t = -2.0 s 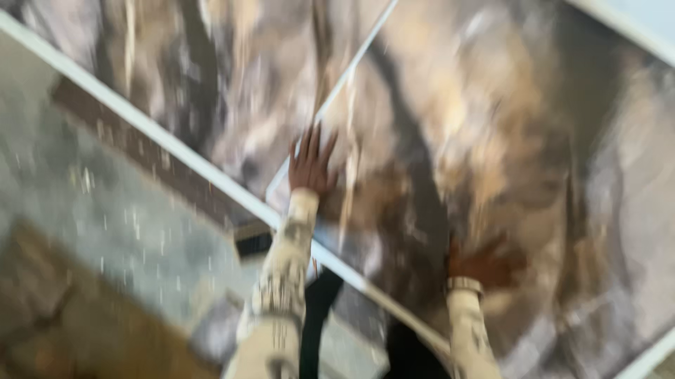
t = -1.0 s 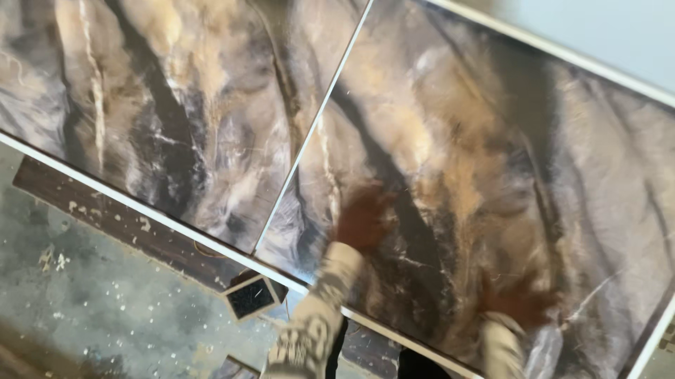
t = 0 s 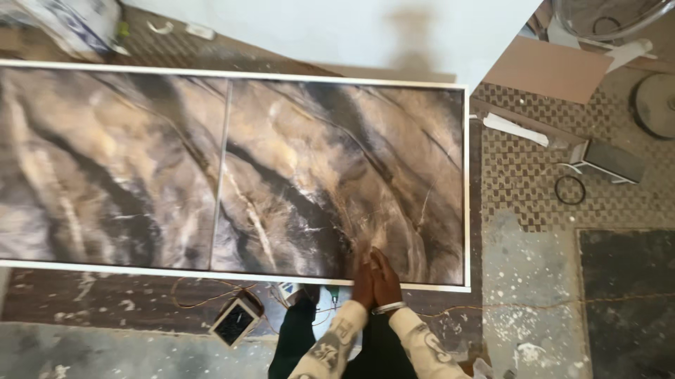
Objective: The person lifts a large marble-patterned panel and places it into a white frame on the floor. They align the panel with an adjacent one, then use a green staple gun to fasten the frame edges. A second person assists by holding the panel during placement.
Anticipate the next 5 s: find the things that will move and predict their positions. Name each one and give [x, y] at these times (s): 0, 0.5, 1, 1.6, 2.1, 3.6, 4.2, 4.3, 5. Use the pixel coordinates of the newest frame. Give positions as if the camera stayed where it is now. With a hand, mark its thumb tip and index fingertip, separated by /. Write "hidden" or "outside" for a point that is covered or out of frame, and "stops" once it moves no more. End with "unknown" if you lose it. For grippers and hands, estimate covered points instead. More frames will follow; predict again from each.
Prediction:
left hand: [380, 255]/[377, 238] [392, 268]/[378, 249] [337, 343]/[316, 333] [327, 364]/[326, 345] outside/[311, 334] outside outside outside outside
right hand: [370, 260]/[374, 241] [479, 291]/[481, 291] outside [423, 342]/[418, 333] outside/[291, 372] [46, 320]/[71, 312] outside outside outside

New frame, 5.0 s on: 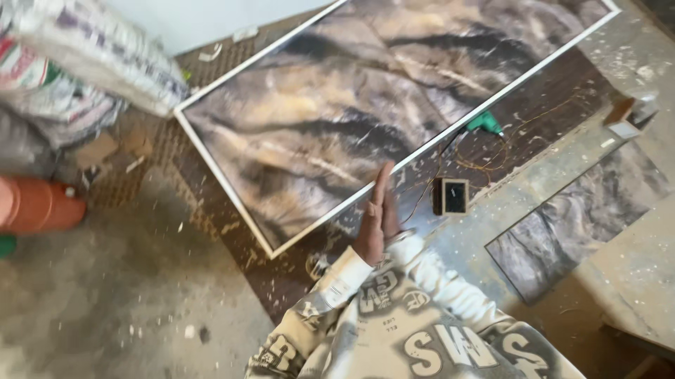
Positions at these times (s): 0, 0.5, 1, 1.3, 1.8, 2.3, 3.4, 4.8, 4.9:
left hand: [370, 207]/[383, 168] [389, 166]/[421, 149] [415, 165]/[441, 180] [483, 186]/[499, 162] [520, 161]/[524, 144] [583, 169]/[571, 147] [628, 180]/[621, 193] outside outside
right hand: [379, 190]/[384, 164] [407, 160]/[428, 125] [464, 203]/[480, 197] [469, 179]/[464, 153] [524, 162]/[542, 138] [591, 180]/[578, 162] outside/[644, 221] outside outside

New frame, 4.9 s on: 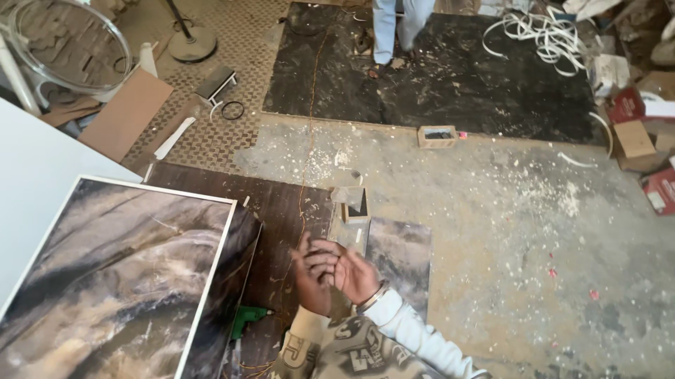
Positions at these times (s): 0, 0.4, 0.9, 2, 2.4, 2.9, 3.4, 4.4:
left hand: [289, 253]/[307, 235] [334, 235]/[334, 217] [347, 236]/[343, 210] [291, 257]/[286, 236] [257, 272]/[262, 257] [216, 301]/[225, 288] [222, 329]/[229, 316] [218, 350]/[226, 335]
right hand: [347, 245]/[313, 242] [337, 233]/[336, 214] [343, 231]/[332, 204] [303, 259]/[292, 260] [272, 275]/[260, 274] [240, 292]/[228, 299] [232, 322]/[224, 338] [233, 339]/[220, 351]

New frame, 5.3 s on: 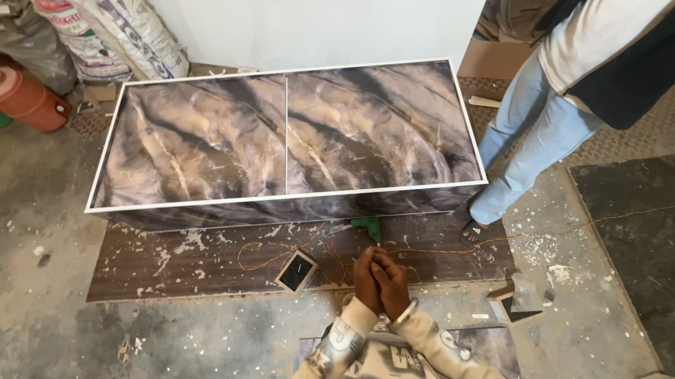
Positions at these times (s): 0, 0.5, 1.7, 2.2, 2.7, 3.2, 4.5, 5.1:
green corded drill: [368, 225] [368, 225] [368, 225] [368, 225] [368, 225] [363, 226] [359, 258] [344, 233]
left hand: [367, 250]/[382, 255] [362, 247]/[373, 234] [273, 266]/[274, 258] [316, 260]/[317, 256] [338, 247]/[336, 239] [338, 252]/[339, 240] [346, 259]/[347, 247] [340, 248]/[341, 236]
right hand: [374, 266]/[366, 257] [365, 251]/[367, 233] [404, 267]/[409, 264] [378, 259]/[377, 255] [356, 243]/[349, 222] [354, 230]/[362, 220] [346, 258]/[343, 249] [348, 254]/[339, 234]

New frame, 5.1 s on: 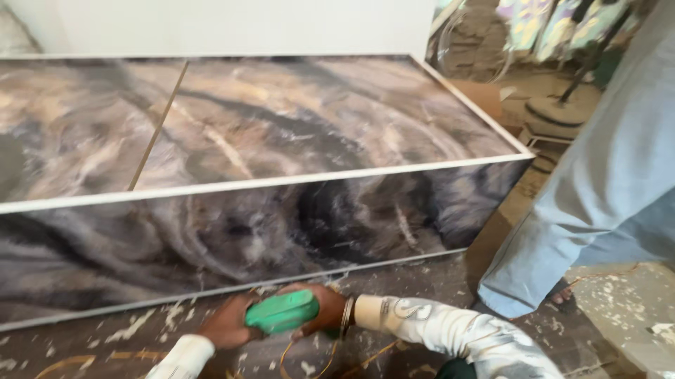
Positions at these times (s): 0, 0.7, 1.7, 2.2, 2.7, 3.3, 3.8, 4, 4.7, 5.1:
green corded drill: [283, 311] [295, 327] [294, 334] [295, 334] [295, 333] [297, 336] stops
left hand: [269, 337]/[275, 308] [269, 346]/[266, 329] [272, 357]/[270, 342] [273, 356]/[271, 343] [272, 359]/[272, 337] [273, 360]/[273, 345] stops
right hand: [286, 342]/[265, 294] [309, 350]/[285, 312] [309, 353]/[280, 319] [308, 352]/[281, 319] [310, 350]/[283, 321] [314, 356]/[289, 325] stops

